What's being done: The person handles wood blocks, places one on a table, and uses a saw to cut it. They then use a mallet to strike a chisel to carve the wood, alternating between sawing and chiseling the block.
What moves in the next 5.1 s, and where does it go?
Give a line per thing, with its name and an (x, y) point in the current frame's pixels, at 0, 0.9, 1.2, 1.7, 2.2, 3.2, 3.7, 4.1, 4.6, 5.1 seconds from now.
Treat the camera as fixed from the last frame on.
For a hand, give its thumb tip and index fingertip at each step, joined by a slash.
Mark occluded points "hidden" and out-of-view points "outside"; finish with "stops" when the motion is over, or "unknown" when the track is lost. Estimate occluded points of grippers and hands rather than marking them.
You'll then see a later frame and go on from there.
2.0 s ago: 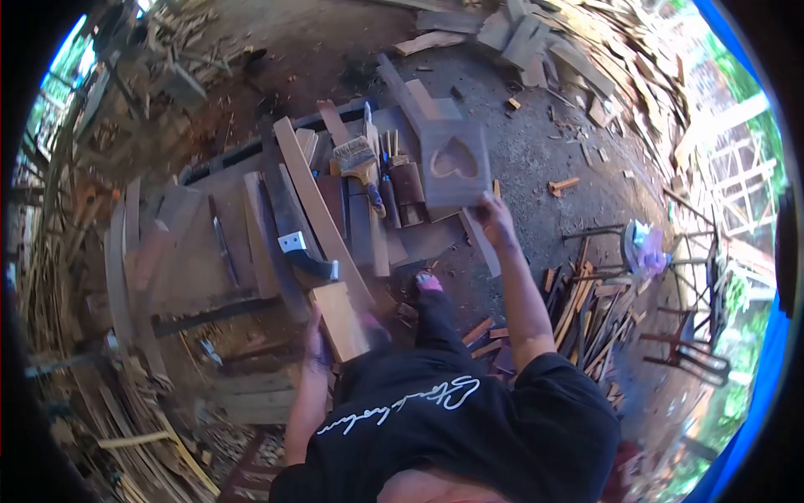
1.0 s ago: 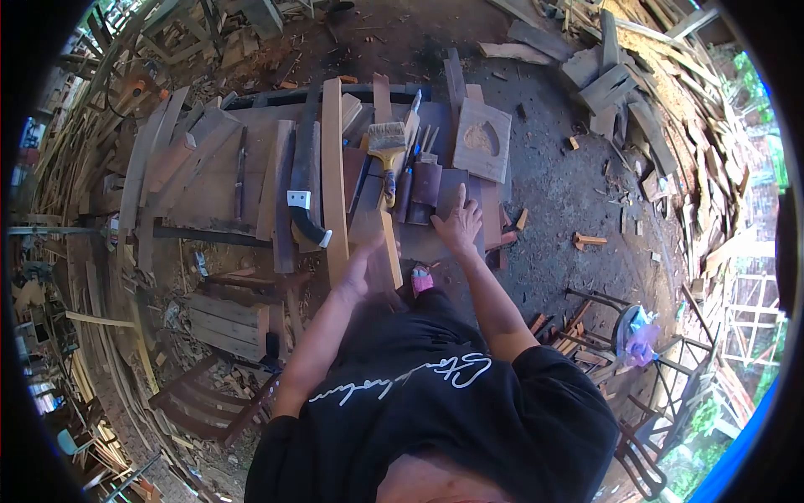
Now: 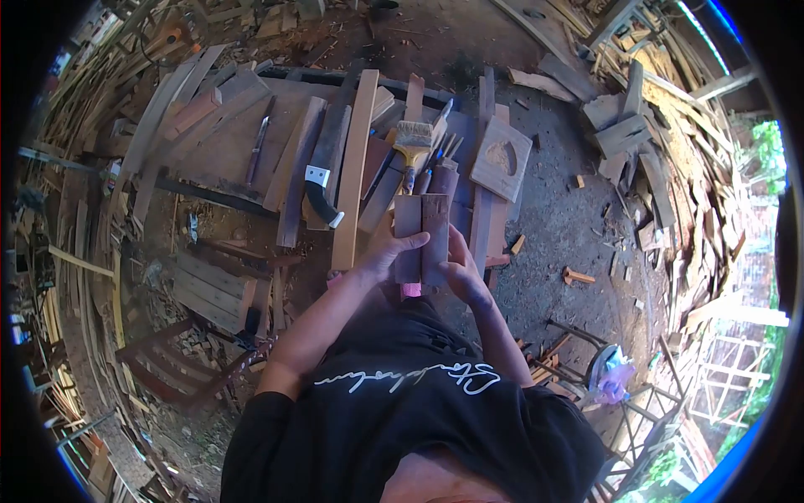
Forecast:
light yellowish wood block: (407, 239) (398, 215) (393, 212) (377, 221) (369, 233) (392, 270) (408, 246) (420, 257) (420, 255) (437, 256)
dark brown wood block: (435, 239) (432, 211) (423, 210) (402, 212) (398, 227) (404, 228) (367, 238) (374, 245) (375, 252) (402, 263)
left hand: (424, 234)/(416, 213) (421, 209)/(387, 185) (415, 203)/(403, 186) (389, 197)/(397, 200) (381, 220)/(390, 215) (397, 229)/(393, 213) (373, 224)/(411, 217) (381, 228)/(397, 219) (372, 235)/(396, 224) (425, 319)/(407, 236)
right hand: (443, 265)/(442, 223) (430, 242)/(425, 199) (424, 235)/(417, 201) (413, 216)/(409, 212) (416, 233)/(399, 220) (408, 258)/(430, 218) (438, 254)/(429, 227) (417, 258)/(421, 214) (417, 271)/(432, 215) unknown

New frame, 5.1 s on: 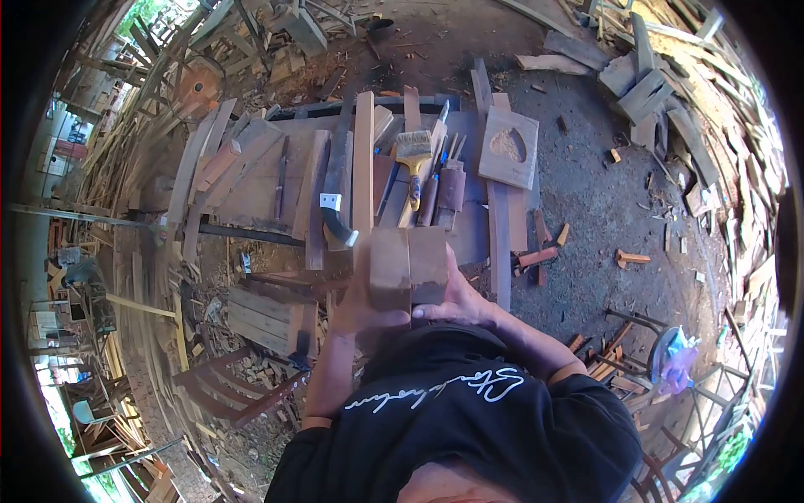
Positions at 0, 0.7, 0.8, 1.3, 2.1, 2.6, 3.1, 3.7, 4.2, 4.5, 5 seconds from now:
light yellowish wood block: (417, 256) (437, 253) (434, 250) (421, 255) (524, 253) (539, 262) (448, 243) (260, 304) (248, 294) (235, 266) (190, 186)
dark brown wood block: (389, 268) (397, 252) (397, 250) (389, 259) (471, 233) (486, 209) (484, 218) stops
left hand: (406, 319)/(385, 241) (415, 302)/(398, 225) (413, 289)/(402, 225) (389, 240)/(411, 237) (484, 235)/(472, 220) (496, 226)/(471, 192) (445, 280)/(429, 238) (264, 314)/(257, 304) (244, 297)/(244, 296) (232, 268)/(230, 265) (188, 194)/(185, 186)

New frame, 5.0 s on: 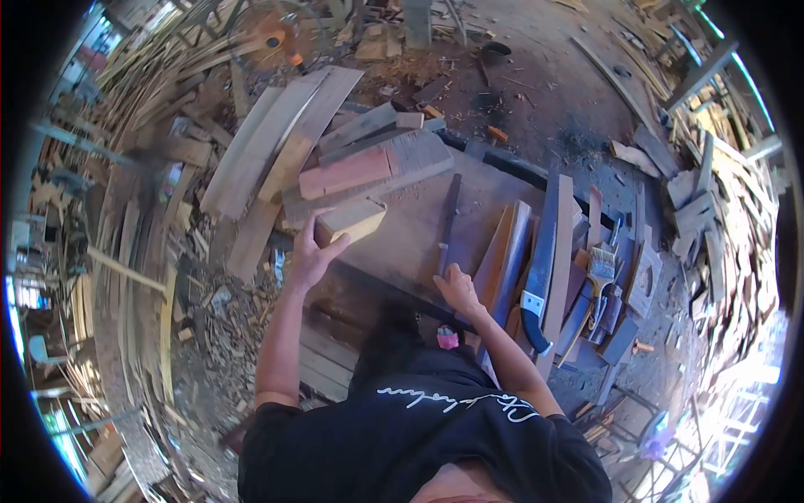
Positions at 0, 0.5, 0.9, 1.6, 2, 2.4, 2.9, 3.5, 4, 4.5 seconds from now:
light yellowish wood block: (350, 221) (355, 143) (365, 148) (367, 152) (367, 151) (366, 151) (365, 145) (363, 130) (417, 134) (420, 131)
hand saw with black curved handle: (538, 284) (538, 284) (538, 284) (536, 280) (503, 262) (407, 216) (391, 212) (385, 189) (439, 194) (431, 195)
long narrow knife: (448, 228) (458, 220) (522, 243) (569, 262) stops
left hand: (346, 238)/(334, 214) (350, 153)/(350, 131) (366, 154)/(368, 130) (369, 158)/(364, 129) (370, 159)/(365, 128) (367, 158)/(362, 132) (369, 155)/(365, 133) (364, 141)/(364, 119) (412, 145)/(419, 121) (420, 140)/(423, 121)
right hand: (436, 279)/(448, 276) (446, 256)/(452, 259) (517, 256)/(522, 257) (524, 312)/(545, 308) (494, 283)/(508, 274) (419, 252)/(435, 233) (413, 265)/(426, 244) (407, 238)/(417, 227) (437, 225)/(447, 222) (435, 233)/(447, 228)

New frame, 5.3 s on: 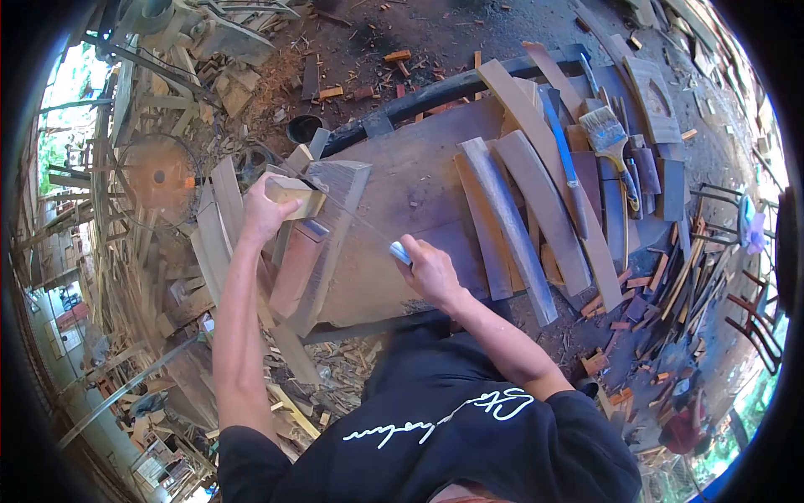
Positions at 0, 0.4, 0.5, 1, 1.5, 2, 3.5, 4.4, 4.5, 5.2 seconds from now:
light yellowish wood block: (297, 197) (296, 199) (296, 200) (296, 200) (297, 199) (295, 201) (294, 197) (351, 225) (362, 226) (379, 230)
hand saw with black curved handle: (371, 228) (324, 198) (325, 197) (340, 188) (342, 188) (346, 195) (551, 194) stops
chisel with round wooden handle: (633, 176) (633, 176) (633, 176) (633, 176) (633, 176) (633, 176) (632, 184) (648, 187) (651, 192) (464, 245)
left hand: (297, 201)/(284, 183) (299, 202)/(285, 184) (298, 203)/(283, 185) (296, 201)/(282, 183) (300, 202)/(283, 183) (297, 203)/(284, 183) (298, 203)/(274, 179) (351, 248)/(333, 220) (363, 248)/(349, 221) (368, 257)/(347, 228)
right hand: (400, 257)/(408, 250) (365, 230)/(368, 219) (364, 227)/(366, 215) (362, 218)/(371, 209) (364, 219)/(369, 208) (369, 218)/(376, 208) (630, 212)/(635, 210) (666, 218)/(659, 224) (670, 229)/(663, 232) (429, 289)/(427, 272)

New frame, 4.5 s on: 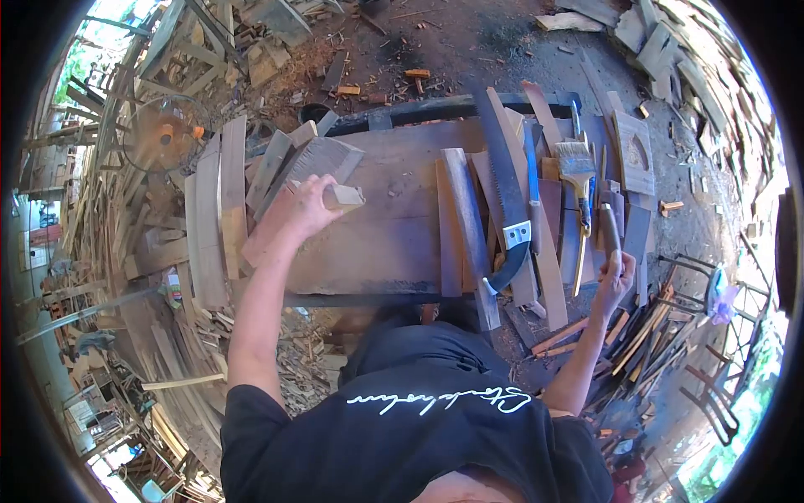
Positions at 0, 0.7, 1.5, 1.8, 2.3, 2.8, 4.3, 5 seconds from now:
light yellowish wood block: (343, 199) (344, 210) (342, 225) stops
chisel with round wooden handle: (609, 226) (403, 237) (334, 294) (319, 293) (305, 276) (365, 189) (349, 187) (347, 181)
long thick wooden stick mallet: (471, 235) (471, 235) (471, 235) (471, 235) (471, 211) (453, 237) (372, 265) (362, 282)
left hand: (338, 211)/(333, 185) (341, 221)/(330, 189) (353, 286)/(339, 264) (334, 303)/(322, 298) (316, 314)/(309, 309) (394, 223)/(376, 223) (372, 198)/(365, 191) (369, 203)/(364, 196)
right hand: (618, 251)/(612, 256) (384, 250)/(386, 234) (319, 297)/(318, 278) (420, 272)/(435, 260) (464, 243)/(482, 232) (443, 255)/(465, 247) (397, 293)/(381, 264) (388, 303)/(375, 289)

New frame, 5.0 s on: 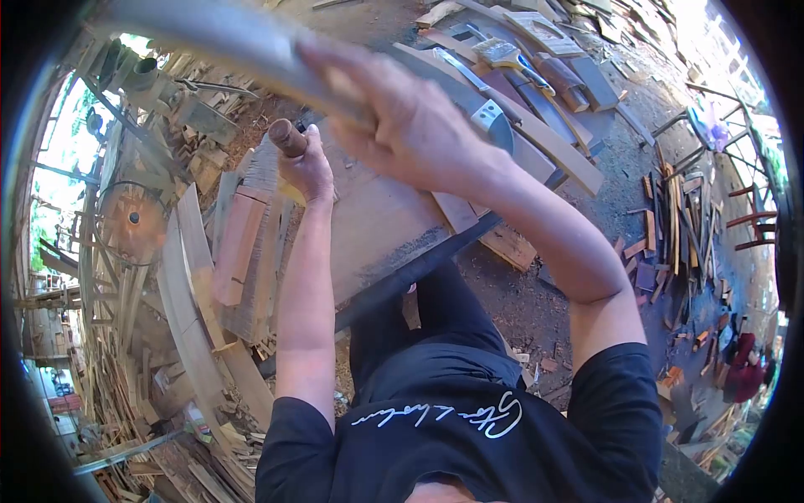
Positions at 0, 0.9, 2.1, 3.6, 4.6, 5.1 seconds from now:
light yellowish wood block: (290, 189) (290, 189) (328, 222) (369, 276) stops
chisel with round wooden handle: (289, 140) (290, 149) (322, 179) (372, 216) (329, 175) (324, 178)
long thick wooden stick mallet: (295, 69) (325, 128) (427, 170) (427, 170) (425, 154) (407, 156)
left hand: (312, 126)/(306, 130) (312, 129)/(305, 132) (353, 203)/(336, 190) (383, 241)/(350, 198) (371, 169)/(358, 180) (365, 171)/(354, 182)
right hand: (352, 127)/(314, 70) (346, 148)/(326, 89) (307, 199)/(321, 173) (350, 175)/(366, 182) (437, 179)/(446, 151) (427, 181)/(443, 151)

